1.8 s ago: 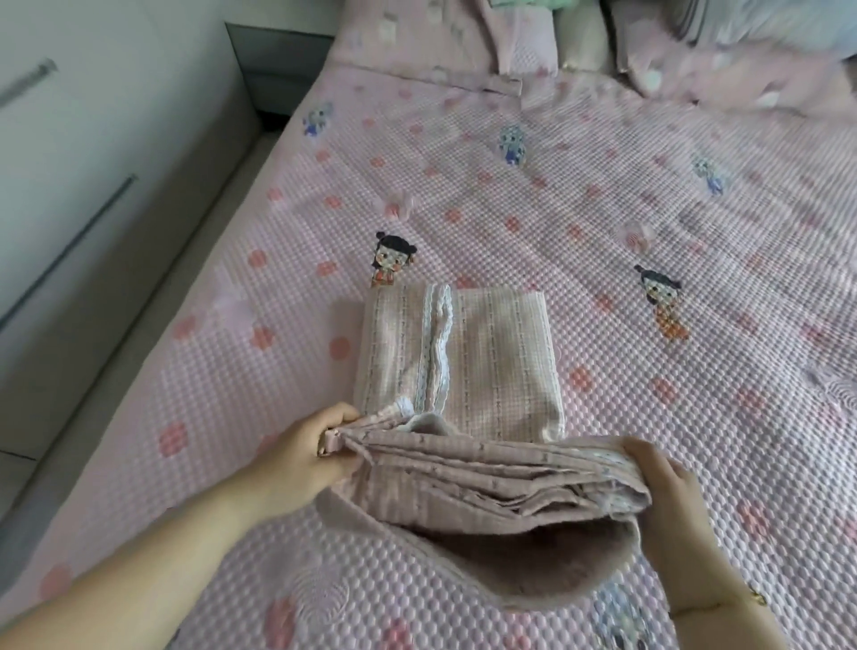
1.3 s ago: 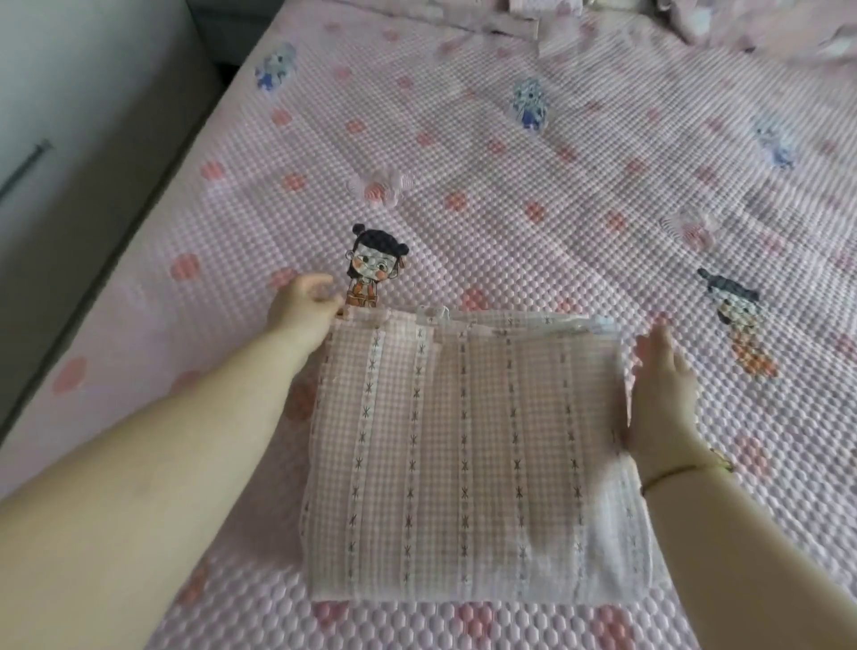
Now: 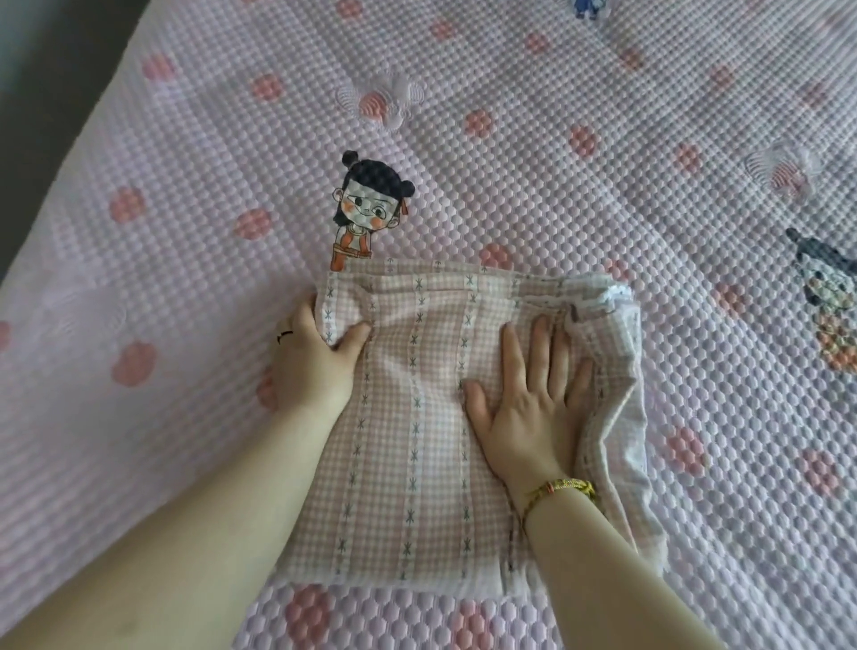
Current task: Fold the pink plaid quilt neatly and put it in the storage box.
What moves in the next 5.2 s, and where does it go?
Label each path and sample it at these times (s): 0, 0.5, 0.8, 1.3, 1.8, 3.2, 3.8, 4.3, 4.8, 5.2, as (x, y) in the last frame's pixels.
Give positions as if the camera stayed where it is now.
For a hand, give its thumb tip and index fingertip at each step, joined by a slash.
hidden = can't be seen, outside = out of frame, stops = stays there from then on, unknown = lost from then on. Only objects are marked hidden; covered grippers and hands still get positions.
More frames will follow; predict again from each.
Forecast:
pink plaid quilt: (469, 429) (476, 438) (471, 491) outside (357, 604) (525, 638) (498, 574) outside hidden hidden
left hand: (359, 317)/(312, 296) (367, 421)/(328, 384) (377, 597)/(375, 488) outside/(214, 590) (238, 616)/(218, 577) (621, 641)/(588, 518) (540, 593)/(408, 495) outside/(446, 561) unknown
right hand: (470, 375)/(505, 338) (474, 386)/(509, 317) (618, 427)/(696, 398) (416, 490)/(460, 403) (421, 604)/(472, 514) (560, 524)/(594, 514) (510, 483)/(544, 423) outside/(540, 605) unknown

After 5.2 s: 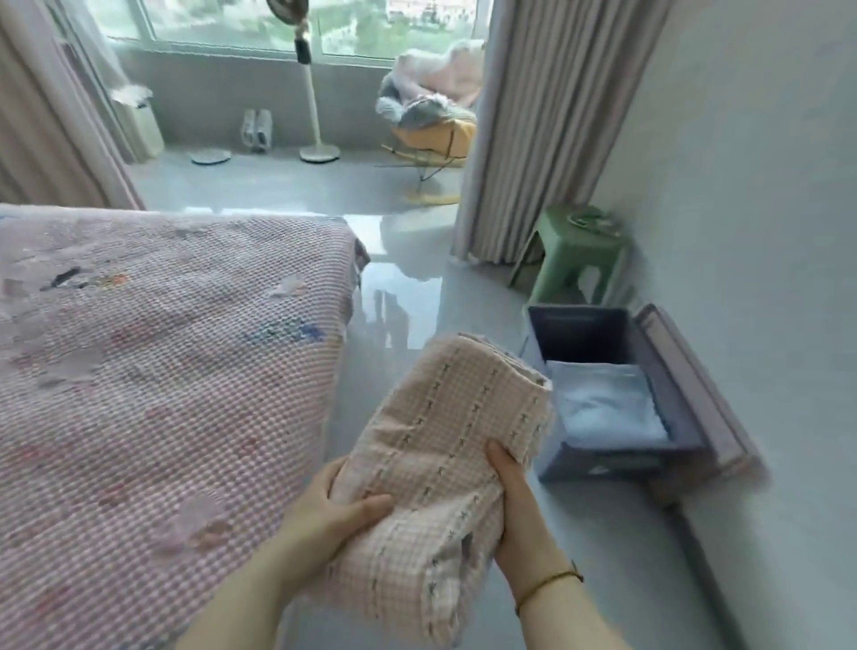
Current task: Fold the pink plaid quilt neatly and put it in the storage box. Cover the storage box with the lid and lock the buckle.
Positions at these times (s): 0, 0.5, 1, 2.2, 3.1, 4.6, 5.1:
pink plaid quilt: (435, 482) (638, 343) (605, 279) (571, 352) (568, 351) (570, 327) (570, 327)
pink storage box lid: (699, 399) (699, 399) (699, 399) (699, 399) (699, 399) (666, 399) (649, 397)
left hand: (399, 496)/(375, 457) (602, 352)/(565, 345) (592, 293)/(580, 294) (554, 355)/(562, 351) (546, 355)/(557, 344) (551, 312)/(572, 305) (559, 304)/(569, 306)
right hand: (475, 436)/(458, 442) (656, 351)/(608, 375) (605, 299)/(599, 320) (573, 358)/(578, 380) (572, 353)/(585, 355) (661, 337)/(667, 333) (634, 318)/(636, 314)

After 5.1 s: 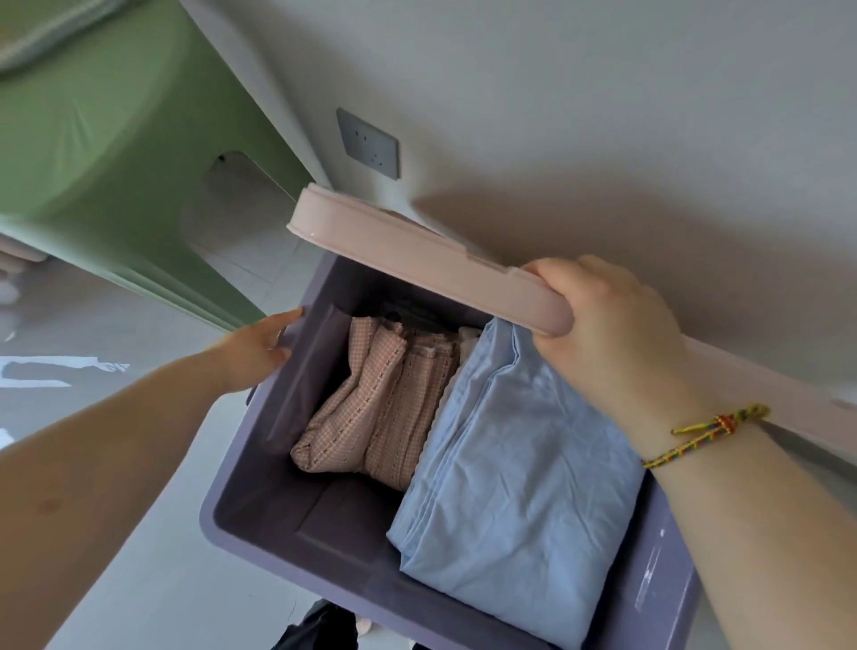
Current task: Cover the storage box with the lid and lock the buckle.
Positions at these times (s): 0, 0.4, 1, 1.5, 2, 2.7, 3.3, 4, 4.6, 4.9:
pink storage box lid: (589, 322) (613, 344) (670, 308) (584, 459) (493, 455) (489, 451) (477, 459) (483, 455) stops
left hand: (286, 349)/(303, 308) (331, 192)/(328, 213) (231, 102)/(216, 112) (98, 348)/(128, 365) (216, 503)/(222, 433) (240, 454)/(232, 423) (260, 396)/(231, 375) (268, 386)/(259, 367) (325, 405)/(309, 358) (605, 531)/(602, 458)
right hand: (538, 319)/(522, 283) (537, 346)/(507, 290) (540, 242)/(478, 163) outside/(375, 560) outside/(338, 621) (492, 464)/(480, 432) (320, 390)/(344, 341) (311, 376)/(340, 338) (433, 408)/(432, 368) (676, 530)/(691, 483)

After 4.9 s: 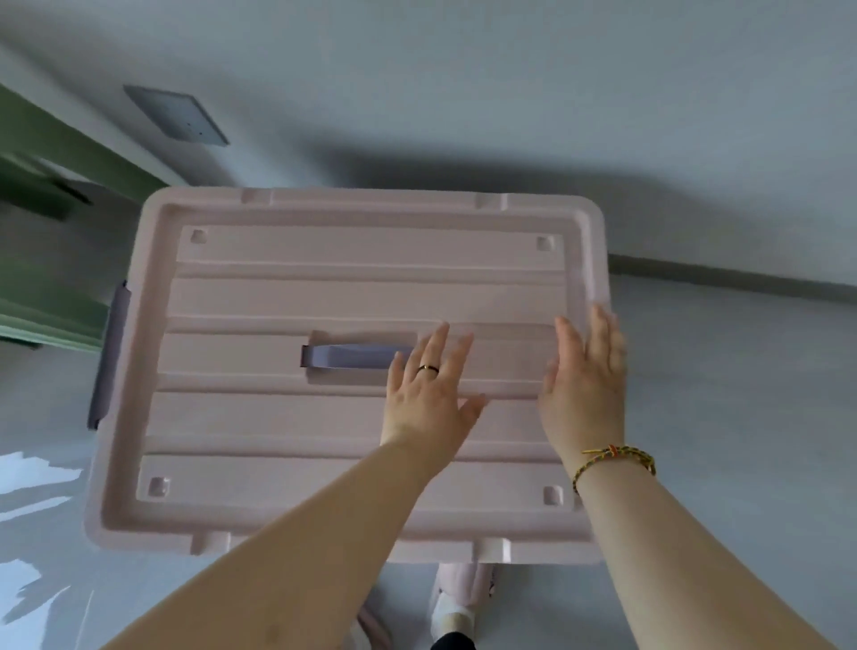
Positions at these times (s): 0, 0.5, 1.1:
left hand: (482, 383)/(462, 318) (523, 422)/(499, 342) (520, 425)/(497, 341)
right hand: (554, 359)/(556, 310) (591, 387)/(584, 397) (586, 373)/(601, 361)

